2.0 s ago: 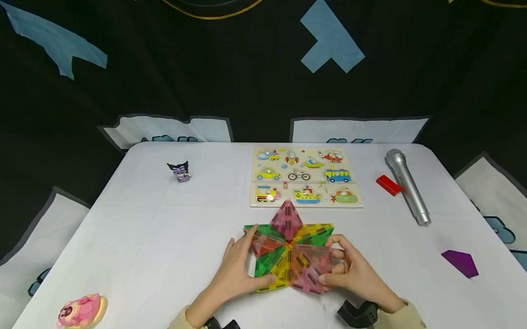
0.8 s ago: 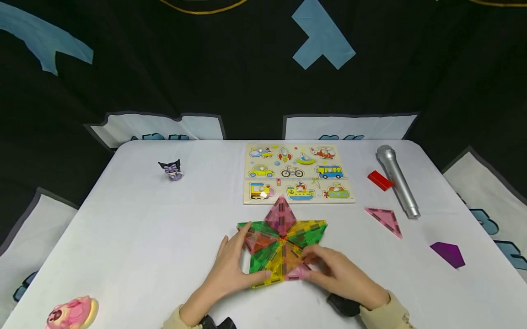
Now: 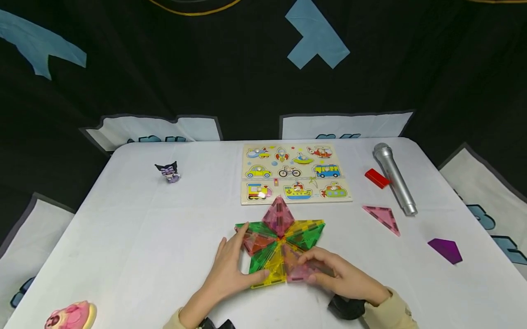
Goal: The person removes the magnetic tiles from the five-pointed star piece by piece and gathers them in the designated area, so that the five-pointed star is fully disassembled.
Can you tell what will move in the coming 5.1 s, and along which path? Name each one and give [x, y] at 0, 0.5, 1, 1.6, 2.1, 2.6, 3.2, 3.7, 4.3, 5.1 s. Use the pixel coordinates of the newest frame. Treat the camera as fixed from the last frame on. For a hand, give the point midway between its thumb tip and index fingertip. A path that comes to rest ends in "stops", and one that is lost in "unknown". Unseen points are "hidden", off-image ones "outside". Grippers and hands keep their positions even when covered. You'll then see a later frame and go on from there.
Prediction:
pink triangular magnetic tile: [296, 266] [346, 220] stops
yellow equilateral magnetic tile: [290, 254] [290, 254] [290, 254] [292, 258] [392, 243] [411, 261] stops
yellow right-triangle magnetic tile: [273, 269] [273, 269] [273, 269] [273, 269] [273, 269] [273, 269] [272, 270] [305, 262] [350, 257] [355, 257]
right hand: [298, 268] [344, 220] [296, 240] [287, 254] [389, 229] [378, 234] [268, 259] [308, 244] [344, 240] [252, 265]

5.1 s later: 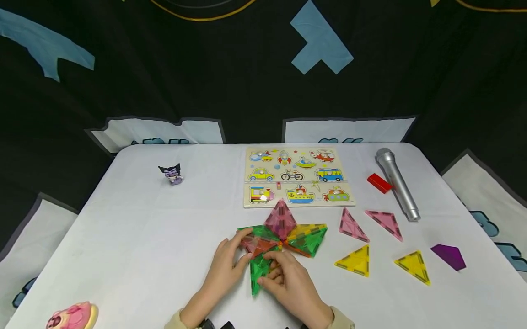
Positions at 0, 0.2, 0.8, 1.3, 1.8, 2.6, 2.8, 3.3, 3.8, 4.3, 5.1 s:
green triangular magnetic tile: [259, 270] [260, 272] [261, 271] [262, 276] [261, 280] [286, 251] [298, 242] [453, 295] [452, 308] stops
yellow equilateral magnetic tile: [275, 272] [275, 272] [275, 272] [275, 272] [275, 272] [275, 272] [275, 272] [275, 272] [275, 272] [275, 272] [334, 262]
right hand: [254, 267] [257, 270] [255, 268] [260, 266] [261, 267] [285, 240] [298, 233] [447, 280] unknown

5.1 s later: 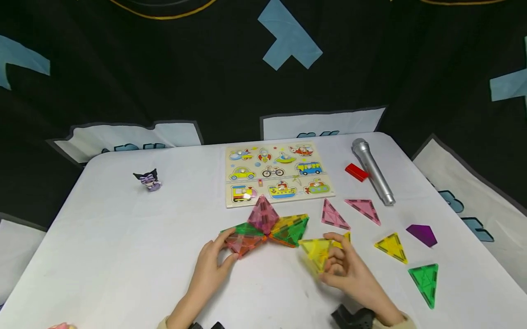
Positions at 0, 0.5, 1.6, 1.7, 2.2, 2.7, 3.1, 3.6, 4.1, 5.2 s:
yellow equilateral magnetic tile: [317, 252] [376, 276] stops
pink triangular magnetic tile: [241, 243] [241, 243] [241, 248] [241, 248] [233, 257] [218, 223] stops
green triangular magnetic tile: [245, 228] [245, 228] [245, 228] [245, 228] [245, 228] [245, 228] [245, 228] [245, 228] [238, 244] [179, 238]
left hand: [232, 241] [230, 238] [227, 242] [226, 243] [221, 244] [205, 218] [219, 234] [228, 247] [224, 242] [169, 229]
right hand: [314, 255] [369, 276] [256, 237] [255, 239] stops

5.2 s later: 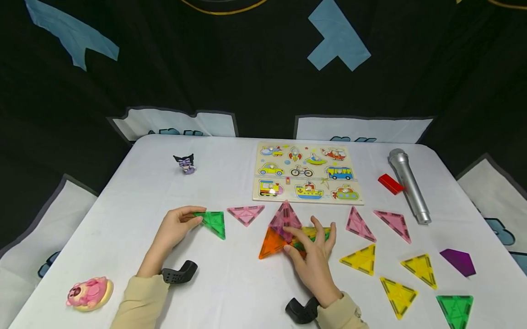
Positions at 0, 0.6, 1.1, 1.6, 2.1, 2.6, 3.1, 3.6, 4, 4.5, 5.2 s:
orange triangular magnetic tile: [271, 243] [270, 241] [243, 217] [179, 207] [181, 212] stops
pink triangular magnetic tile: [279, 220] [279, 220] [279, 220] [279, 220] [279, 220] [286, 221] [283, 221] [282, 223] [278, 220] [273, 222] [182, 252]
left hand: [199, 212] [263, 241] [232, 220] [171, 208] [232, 212] [277, 220] [275, 226] [275, 225] [272, 221] [264, 222] [176, 248]

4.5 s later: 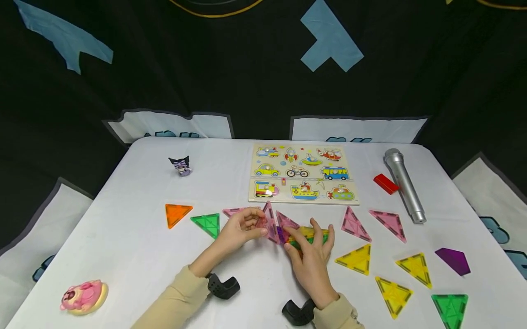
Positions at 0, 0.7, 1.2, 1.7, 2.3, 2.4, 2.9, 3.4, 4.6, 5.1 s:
pink triangular magnetic tile: [267, 223] [176, 253] stops
pink triangular magnetic tile: [286, 222] [286, 222] [286, 222] [289, 220] [290, 219] [291, 218] [265, 210] [221, 266] hidden hidden
purple triangular magnetic tile: [281, 235] [281, 235] [281, 235] [281, 235] [281, 235] [281, 235] [281, 235] [281, 235] [279, 222] [278, 219]
green triangular magnetic tile: [296, 245] [296, 245] [296, 245] [296, 245] [296, 245] [296, 245] [296, 245] [296, 245] [306, 248] [303, 254]
left hand: [259, 223] [171, 251] [248, 228] [285, 226] [282, 223] [281, 222] [254, 213] [214, 264] [274, 218] [271, 224]
right hand: [279, 236] [284, 238] [284, 240] [285, 240] [283, 240] [283, 240] [282, 241] [282, 241] [285, 238] [287, 245]

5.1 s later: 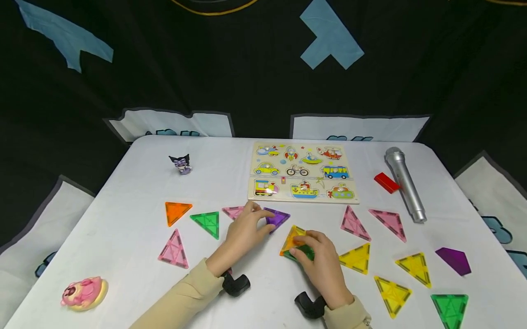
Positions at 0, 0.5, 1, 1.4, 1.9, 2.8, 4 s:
green triangular magnetic tile: [301, 253] [298, 254] [296, 258] [292, 259] [305, 233] [307, 219] [308, 220]
yellow right-triangle magnetic tile: [294, 238] [291, 238] [285, 246] [281, 248] [279, 251] [281, 258] [284, 258]
orange triangular magnetic tile: [287, 249] [286, 245] [280, 254] [276, 258] [284, 261] [281, 271] [279, 273]
left hand: [270, 223] [275, 248] [277, 250] [273, 255] [272, 255] [271, 262] [270, 262]
right hand: [285, 244] [287, 245] [286, 247] [287, 254] [301, 234] [302, 230] [290, 262]

